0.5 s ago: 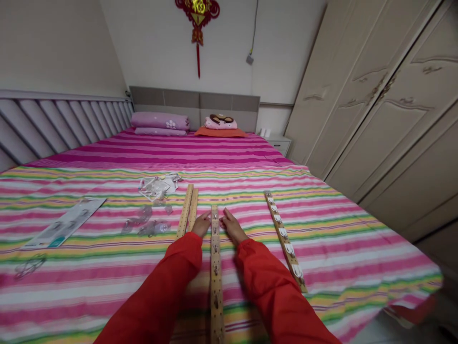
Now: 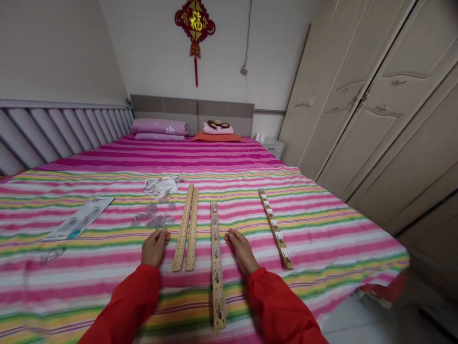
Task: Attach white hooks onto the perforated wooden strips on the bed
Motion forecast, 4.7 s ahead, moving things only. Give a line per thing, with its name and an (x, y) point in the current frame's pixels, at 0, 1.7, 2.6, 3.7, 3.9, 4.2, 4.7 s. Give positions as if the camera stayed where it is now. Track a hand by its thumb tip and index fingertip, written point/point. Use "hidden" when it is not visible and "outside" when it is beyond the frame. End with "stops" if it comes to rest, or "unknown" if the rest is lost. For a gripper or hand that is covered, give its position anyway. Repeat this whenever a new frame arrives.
wooden strip with a full row of clear hooks: (216, 256) (257, 231) (267, 227) stops
left hand: (168, 227)/(170, 235) (168, 237)/(166, 246) (167, 236)/(165, 246) (165, 237)/(164, 248) stops
right hand: (230, 233)/(229, 229) (266, 271)/(260, 267) (278, 265)/(275, 264) (268, 279)/(267, 274) (227, 280)/(226, 284) (193, 259)/(192, 271) (201, 262)/(201, 273)

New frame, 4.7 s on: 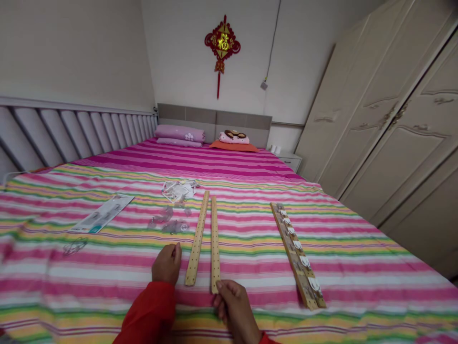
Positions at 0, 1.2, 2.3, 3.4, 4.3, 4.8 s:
perforated wooden strip: (215, 242) (225, 247) (225, 241) stops
clear adhesive hook: hidden (175, 227) (230, 303) (230, 292) stops
left hand: (178, 245)/(178, 255) (179, 234)/(181, 232) (216, 308)/(224, 309) (224, 283)/(223, 291) (231, 278)/(224, 289) (229, 280)/(223, 291)
right hand: (218, 279)/(216, 291) (225, 300)/(228, 306) (244, 294)/(237, 310) (235, 286)/(237, 293) (230, 280)/(236, 291) (230, 283)/(232, 296)

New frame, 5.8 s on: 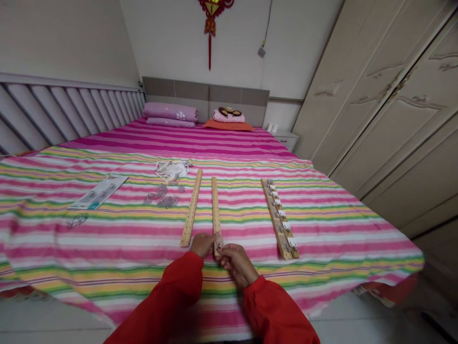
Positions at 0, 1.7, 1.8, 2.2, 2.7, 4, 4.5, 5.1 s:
clear adhesive hook: hidden (169, 204) (174, 210) (199, 229) (214, 242) (215, 238) stops
right hand: (217, 249)/(220, 252) (228, 241)/(225, 244) (229, 241)/(226, 244) (223, 234)/(220, 235) (219, 233)/(217, 237) (224, 232)/(222, 243) (225, 234)/(225, 242) (222, 237)/(224, 237)

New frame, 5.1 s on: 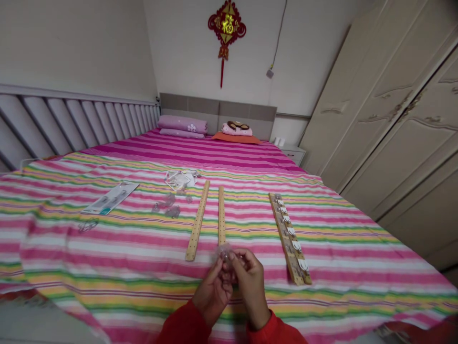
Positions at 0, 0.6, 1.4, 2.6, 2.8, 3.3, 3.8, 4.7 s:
clear adhesive hook: (225, 254) (226, 244) (224, 236) stops
left hand: (222, 259)/(225, 257) (224, 242)/(222, 240) (223, 238)/(221, 237) (220, 241)/(221, 231) (220, 241)/(221, 229) (220, 244)/(220, 230) (176, 215)/(172, 215) (178, 220)/(176, 221)
right hand: (231, 253)/(231, 253) (233, 237)/(234, 237) (226, 228)/(227, 228) (221, 231)/(229, 227) (219, 230)/(229, 228) (225, 230)/(229, 227) (229, 225)/(230, 228) (229, 226)/(230, 228)

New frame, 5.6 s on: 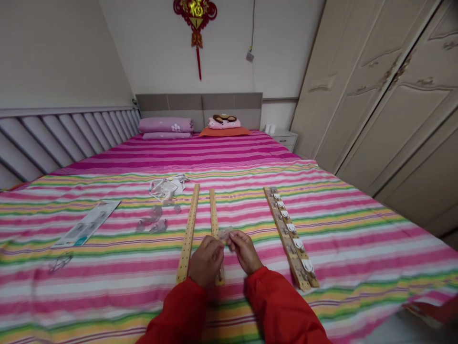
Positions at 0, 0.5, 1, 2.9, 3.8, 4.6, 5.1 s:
clear adhesive hook: (224, 237) (223, 236) (218, 230) (216, 236) stops
clear adhesive hook: hidden hidden hidden hidden hidden (181, 209) (211, 217)
left hand: (220, 246)/(224, 248) (222, 233)/(219, 234) (216, 230)/(213, 231) (212, 236)/(214, 225) (185, 211)/(182, 206) (182, 208)/(182, 211) (210, 219)/(209, 216)
right hand: (230, 233)/(230, 238) (229, 232)/(229, 236) (221, 224)/(222, 224) (214, 225)/(220, 225) (222, 222)/(222, 221) (223, 221)/(221, 222) (226, 219)/(222, 223)

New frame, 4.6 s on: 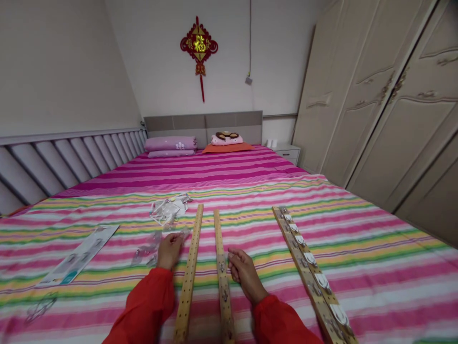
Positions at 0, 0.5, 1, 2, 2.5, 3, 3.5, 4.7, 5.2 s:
clear adhesive hook: (182, 236) (217, 247) (228, 258) (221, 250) stops
left hand: (185, 234)/(184, 238) (216, 250)/(214, 245) (230, 257)/(227, 256) (220, 245)/(217, 248) (218, 244)/(217, 248) (218, 245)/(217, 248) (220, 248)/(219, 240) (220, 252)/(212, 239) (217, 253)/(213, 240)
right hand: (230, 251)/(228, 250) (233, 248)/(229, 253) (233, 253)/(233, 256) (230, 250)/(228, 249) (224, 243)/(225, 248) (223, 243)/(225, 249) (223, 246)/(222, 237) (222, 253)/(224, 240) (224, 267)/(224, 248)

